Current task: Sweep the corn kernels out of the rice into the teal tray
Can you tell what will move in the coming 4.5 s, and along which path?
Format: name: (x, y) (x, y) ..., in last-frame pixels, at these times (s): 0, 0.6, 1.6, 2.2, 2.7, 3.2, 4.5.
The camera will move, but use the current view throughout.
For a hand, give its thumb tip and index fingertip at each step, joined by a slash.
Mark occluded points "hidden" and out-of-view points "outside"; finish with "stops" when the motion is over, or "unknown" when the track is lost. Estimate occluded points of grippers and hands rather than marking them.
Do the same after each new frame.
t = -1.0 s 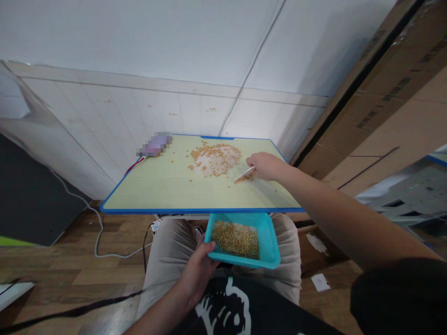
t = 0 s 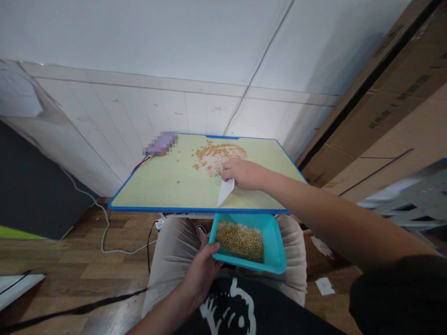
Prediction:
teal plastic tray: (247, 242) (247, 241) (232, 240) (231, 239) (237, 238) (239, 239) (246, 240)
white plastic scraper: (226, 190) (241, 189) (144, 178) (172, 188) (205, 192) (230, 195) (258, 187)
left hand: (221, 242)/(223, 228) (221, 242)/(222, 225) (205, 244)/(208, 228) (203, 244)/(207, 229) (210, 244)/(213, 228) (213, 242)/(215, 227) (220, 239)/(225, 228)
right hand: (229, 179)/(227, 185) (243, 180)/(242, 185) (163, 166)/(154, 174) (182, 175)/(176, 183) (214, 183)/(207, 189) (238, 187)/(228, 192) (258, 185)/(257, 178)

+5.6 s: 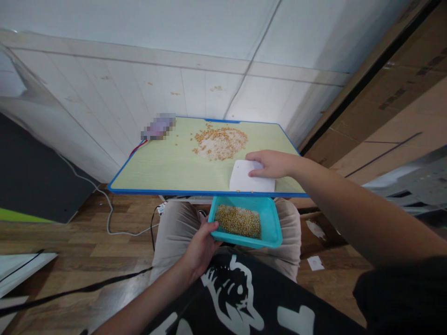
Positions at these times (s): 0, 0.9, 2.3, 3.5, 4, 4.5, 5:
white plastic scraper: (251, 177) (251, 177) (258, 152) (252, 162) (251, 169) (249, 175) (249, 177)
right hand: (248, 176)/(247, 171) (250, 176)/(250, 170) (258, 148)/(260, 143) (251, 160)/(249, 156) (249, 167)/(247, 164) (246, 173)/(247, 171) (245, 175)/(245, 172)

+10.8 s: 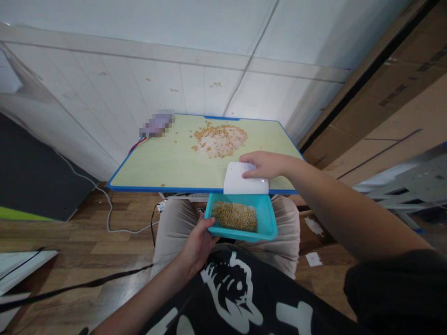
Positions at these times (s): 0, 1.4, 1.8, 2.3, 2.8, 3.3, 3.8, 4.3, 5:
teal plastic tray: (241, 217) (186, 210) (189, 210) (219, 214) (251, 215) stops
white plastic scraper: (246, 179) (185, 171) (191, 173) (207, 174) (254, 153) (272, 140) (266, 148) (262, 153) (259, 159)
left hand: (217, 217)/(219, 208) (161, 218)/(167, 206) (163, 219)/(170, 206) (196, 217)/(201, 207) (226, 213)/(230, 209) (228, 217)/(227, 206) (225, 217)/(225, 206) (225, 217)/(225, 207) (225, 218)/(225, 210)
right hand: (242, 177)/(242, 173) (183, 170)/(179, 162) (190, 170)/(188, 162) (211, 173)/(208, 163) (253, 151)/(251, 141) (266, 140)/(276, 129) (259, 148)/(263, 141) (256, 154)/(258, 146) (253, 160)/(254, 152)

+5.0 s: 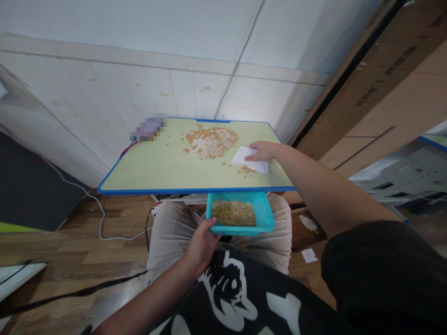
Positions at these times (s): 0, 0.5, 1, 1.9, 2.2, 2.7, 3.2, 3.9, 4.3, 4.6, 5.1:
white plastic scraper: (250, 159) (249, 163) (249, 165) (248, 168) (248, 169) (247, 170) (248, 170) (249, 171) (248, 173) stops
right hand: (245, 160)/(246, 152) (243, 164)/(244, 155) (241, 167)/(243, 157) (241, 170)/(242, 161) (240, 171)/(242, 162) (240, 172)/(242, 162) (240, 172)/(241, 164) (241, 172)/(242, 164) (241, 175)/(242, 167) (241, 176)/(242, 168) (242, 178)/(242, 171)

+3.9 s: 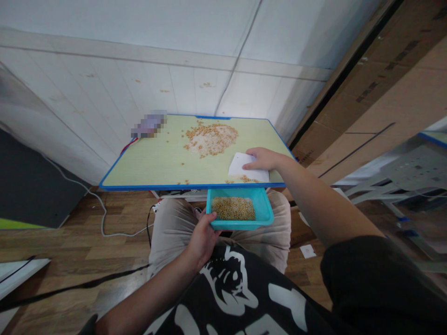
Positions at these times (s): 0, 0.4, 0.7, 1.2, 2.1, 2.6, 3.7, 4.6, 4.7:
teal plastic tray: (239, 208) (239, 208) (239, 208) (239, 208) (235, 209) (231, 208) stops
white plastic scraper: (249, 167) (248, 169) (248, 171) (248, 172) (240, 166) (236, 169) (237, 169) (241, 155) (239, 154)
left hand: (217, 211)/(218, 204) (217, 211)/(219, 204) (217, 211)/(219, 206) (217, 211)/(219, 206) (213, 212)/(213, 205) (209, 213)/(209, 205) stops
right hand: (241, 169)/(242, 161) (241, 171)/(242, 164) (241, 173)/(242, 165) (242, 175)/(242, 168) (234, 166)/(237, 159) (230, 171)/(231, 164) (231, 170)/(233, 163) (237, 157)/(244, 145) (234, 155)/(239, 143)

